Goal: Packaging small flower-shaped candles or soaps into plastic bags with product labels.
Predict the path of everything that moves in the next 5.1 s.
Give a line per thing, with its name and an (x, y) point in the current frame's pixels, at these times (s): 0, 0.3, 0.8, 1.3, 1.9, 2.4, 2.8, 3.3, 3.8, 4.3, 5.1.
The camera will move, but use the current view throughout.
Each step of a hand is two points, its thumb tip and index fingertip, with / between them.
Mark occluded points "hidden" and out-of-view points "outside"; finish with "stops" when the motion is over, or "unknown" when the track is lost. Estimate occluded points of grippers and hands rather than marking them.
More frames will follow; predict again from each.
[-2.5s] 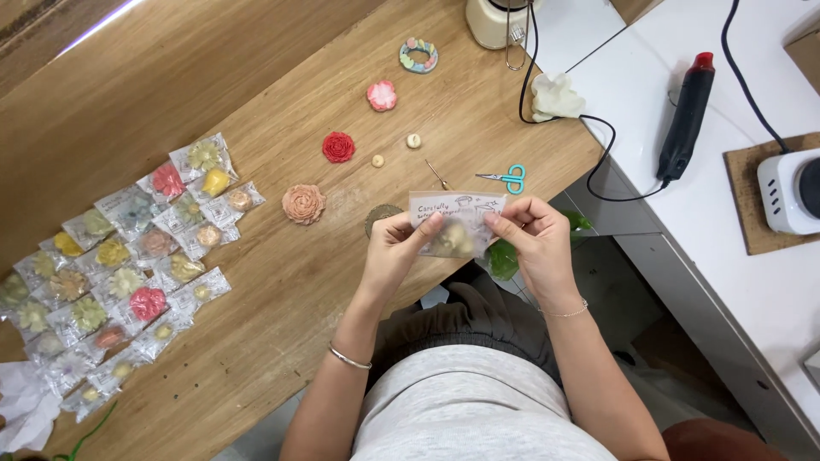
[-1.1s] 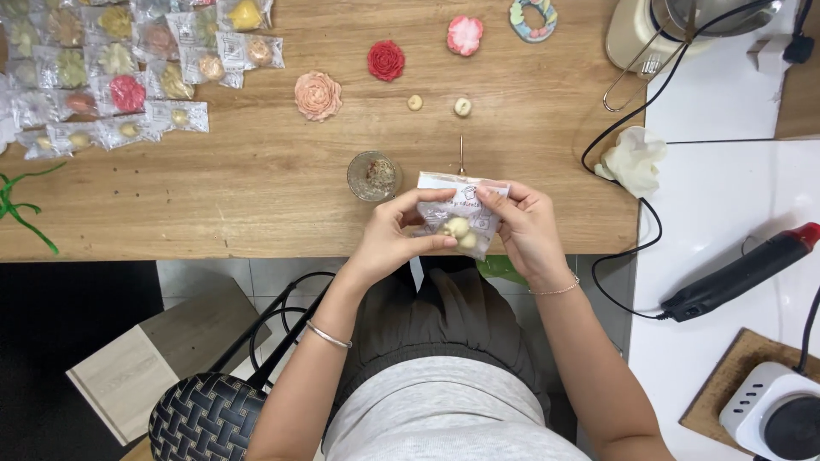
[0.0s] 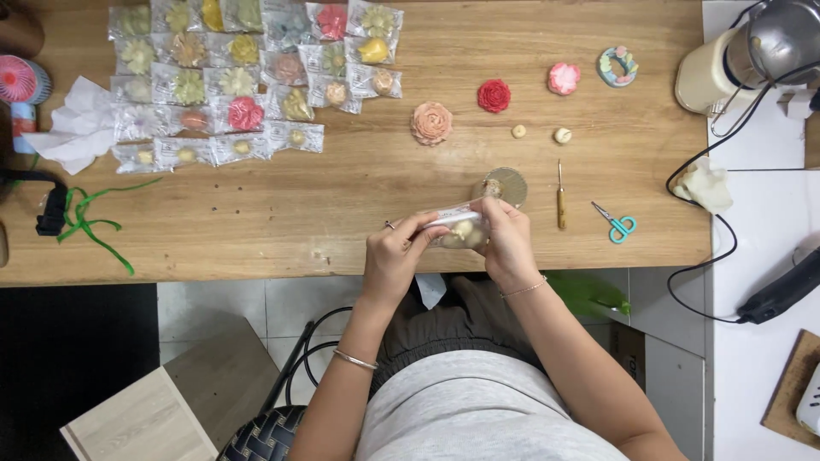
printed plastic bag of several cream candles: (456, 229) (386, 219) (379, 236) (486, 260) (611, 255) (710, 254) (626, 230) (378, 206) (341, 146) (362, 150) (362, 150)
left hand: (441, 229)/(437, 213) (407, 235)/(392, 210) (404, 279)/(392, 182) (458, 266)/(471, 228) (507, 246)/(504, 217) (573, 229)/(574, 223) (538, 219)/(536, 210) (371, 210)/(375, 209) (361, 165)/(357, 160) (378, 168)/(374, 171) (347, 251)/(338, 237)
right hand: (482, 200)/(471, 205) (443, 197)/(439, 201) (441, 216)/(454, 214) (492, 233)/(490, 221) (552, 254)/(549, 243) (628, 262)/(616, 245) (583, 240)/(579, 222) (494, 209)/(486, 205) (389, 239)/(385, 237) (361, 246)/(361, 242) (392, 244)/(390, 236)

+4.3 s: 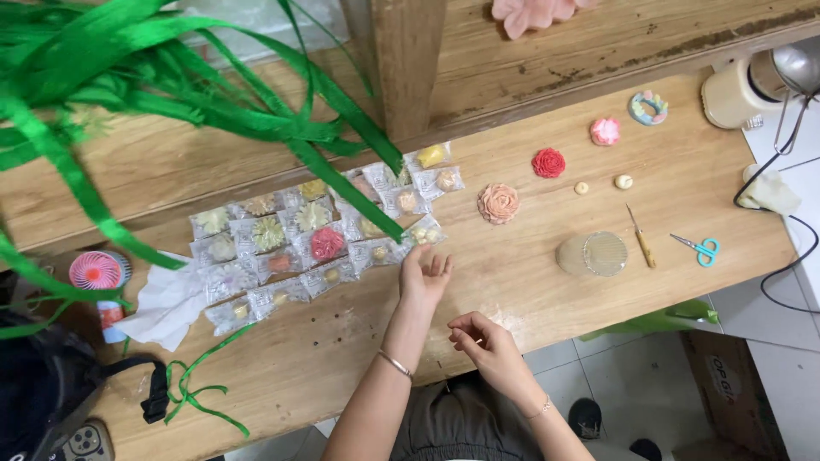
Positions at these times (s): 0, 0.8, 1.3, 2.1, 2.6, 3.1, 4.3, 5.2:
clear plastic bag with printed label: hidden hidden hidden hidden hidden outside (609, 318) (636, 394)
left hand: (425, 248)/(419, 252) (439, 344)/(422, 332) (419, 372)/(378, 329) outside outside outside unknown
right hand: (455, 335)/(451, 331) (465, 319)/(459, 312) (446, 405)/(422, 396) outside outside outside (673, 332)/(695, 315) (655, 376)/(654, 347)

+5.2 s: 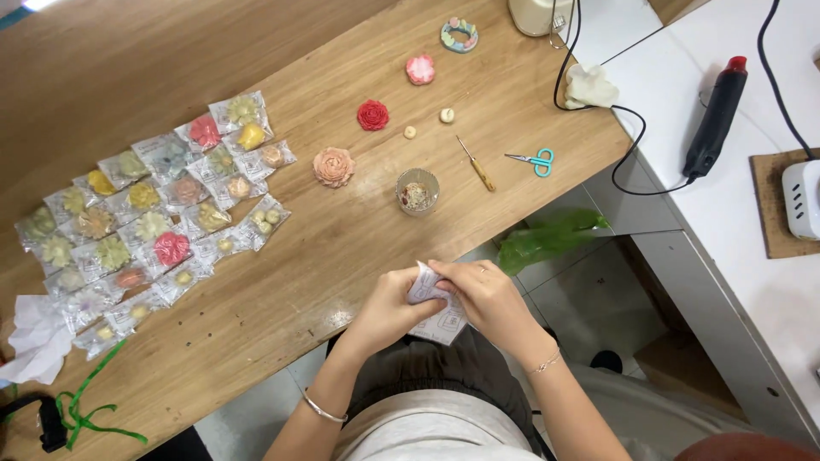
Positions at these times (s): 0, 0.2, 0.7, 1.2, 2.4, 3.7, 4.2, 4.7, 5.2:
clear plastic bag with printed label: (436, 307) (436, 313) (453, 311) (458, 275) (373, 298) (414, 251) (398, 256) (381, 268) (372, 272)
round cream candle: (447, 115) (447, 115) (447, 115) (447, 115) (447, 115) (470, 108) (473, 139) (470, 162) (432, 181)
left hand: (444, 301)/(443, 289) (443, 307)/(441, 292) (467, 270)/(464, 257) (453, 254)/(452, 254) (371, 351)/(387, 250) (437, 278)/(395, 213) (415, 287)/(390, 216) (393, 298)/(376, 227) (382, 304)/(365, 233)
right hand: (443, 287)/(434, 262) (449, 286)/(437, 265) (479, 268)/(480, 259) (450, 286)/(463, 262) (382, 337)/(365, 328) (454, 128)/(468, 94) (456, 159)/(466, 126) (498, 153)/(454, 159) (452, 173)/(412, 171)

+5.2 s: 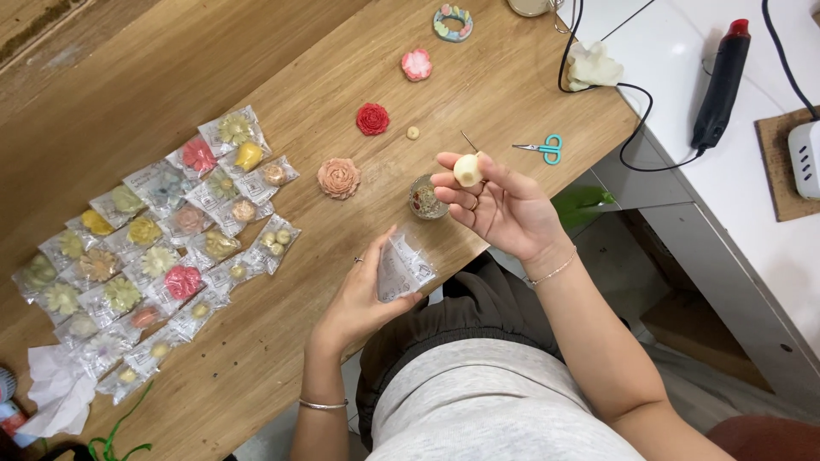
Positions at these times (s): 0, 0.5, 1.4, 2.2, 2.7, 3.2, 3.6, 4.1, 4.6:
clear plastic bag with printed label: (404, 268) (398, 252) (443, 225) (436, 209) (425, 215) (430, 261) (423, 249) (410, 258) (414, 264)
round cream candle: (468, 169) (454, 173) (432, 240) (423, 229) (408, 233) (430, 276) (419, 272) (412, 278) (427, 282)
left hand: (418, 299)/(392, 227) (419, 281)/(381, 207) (437, 258)/(406, 182) (440, 242)/(414, 207) (429, 242)/(404, 212) (387, 248)/(359, 196) (403, 241)/(415, 238) (372, 265)/(337, 219) (427, 293)/(414, 256)
right hand: (488, 159)/(443, 159) (445, 190)/(444, 141) (441, 233)/(428, 230) (450, 214)/(443, 203) (478, 208)/(445, 204) (449, 255)/(438, 226) (450, 244)/(460, 193) (433, 242)/(430, 239) (434, 240)/(444, 250)

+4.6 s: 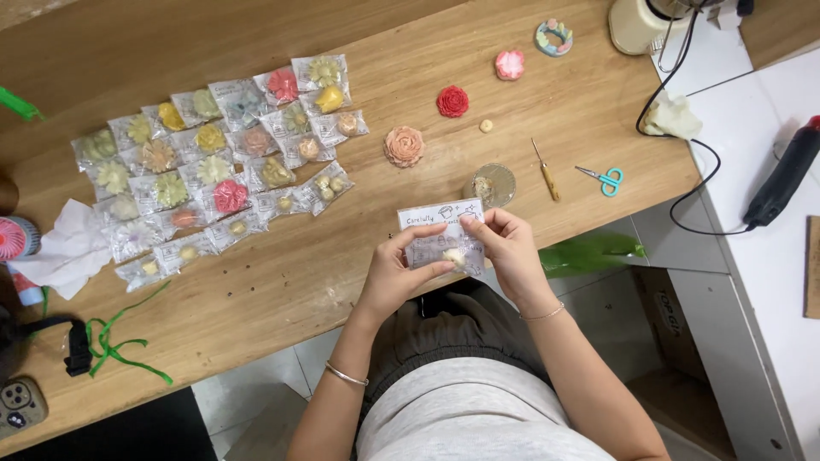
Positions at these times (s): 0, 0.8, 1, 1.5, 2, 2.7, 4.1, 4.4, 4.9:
clear plastic bag with printed label: (443, 238) (470, 300) (494, 297) (534, 241) (454, 242) (379, 236) (440, 224) (433, 234) (445, 218)
round cream candle: (452, 257) (467, 322) (483, 305) (520, 261) (439, 251) (370, 253) (423, 243) (415, 251) (427, 238)
small pale yellow candle: (486, 125) (486, 125) (486, 125) (486, 125) (486, 125) (486, 125) (542, 127) (520, 144) (498, 191)
left hand: (451, 267)/(446, 229) (466, 326)/(444, 220) (483, 323)/(470, 218) (526, 269)/(509, 202) (444, 255)/(426, 224) (363, 256)/(357, 249) (414, 241)/(408, 229) (405, 251)/(400, 241) (418, 238)/(411, 224)
right hand: (468, 221)/(474, 233) (479, 296)/(450, 269) (501, 305)/(474, 288) (547, 243)/(539, 214) (506, 238)/(510, 238) (525, 117)/(527, 104) (566, 115)/(531, 122) (546, 129)/(506, 146) (501, 204)/(500, 174)

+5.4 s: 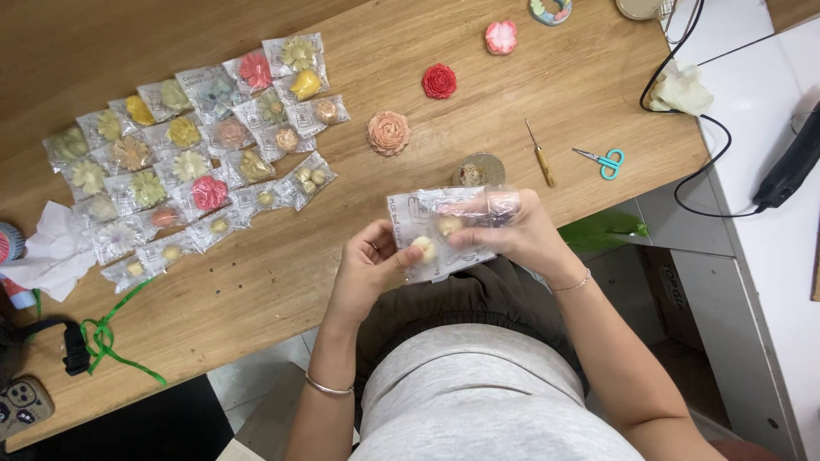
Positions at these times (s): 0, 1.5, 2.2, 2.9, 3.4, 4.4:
clear plastic bag with printed label: (442, 232) (457, 223) (415, 240) (417, 248) (446, 257) (445, 244)
round cream candle: (423, 248) (446, 246) (422, 260) (424, 263) (454, 279) (464, 258)
small pale yellow candle: (450, 225) (437, 222) (402, 249) (405, 264) (435, 280) (446, 267)
left hand: (413, 246)/(409, 228) (444, 255)/(438, 216) (399, 240)/(412, 224) (384, 237)/(399, 237) (446, 314)/(390, 212) (461, 278)/(432, 232)
right hand: (455, 242)/(452, 213) (537, 217)/(501, 201) (450, 247)/(454, 234) (446, 255)/(454, 236) (468, 242)/(463, 240) (459, 221)/(447, 219)

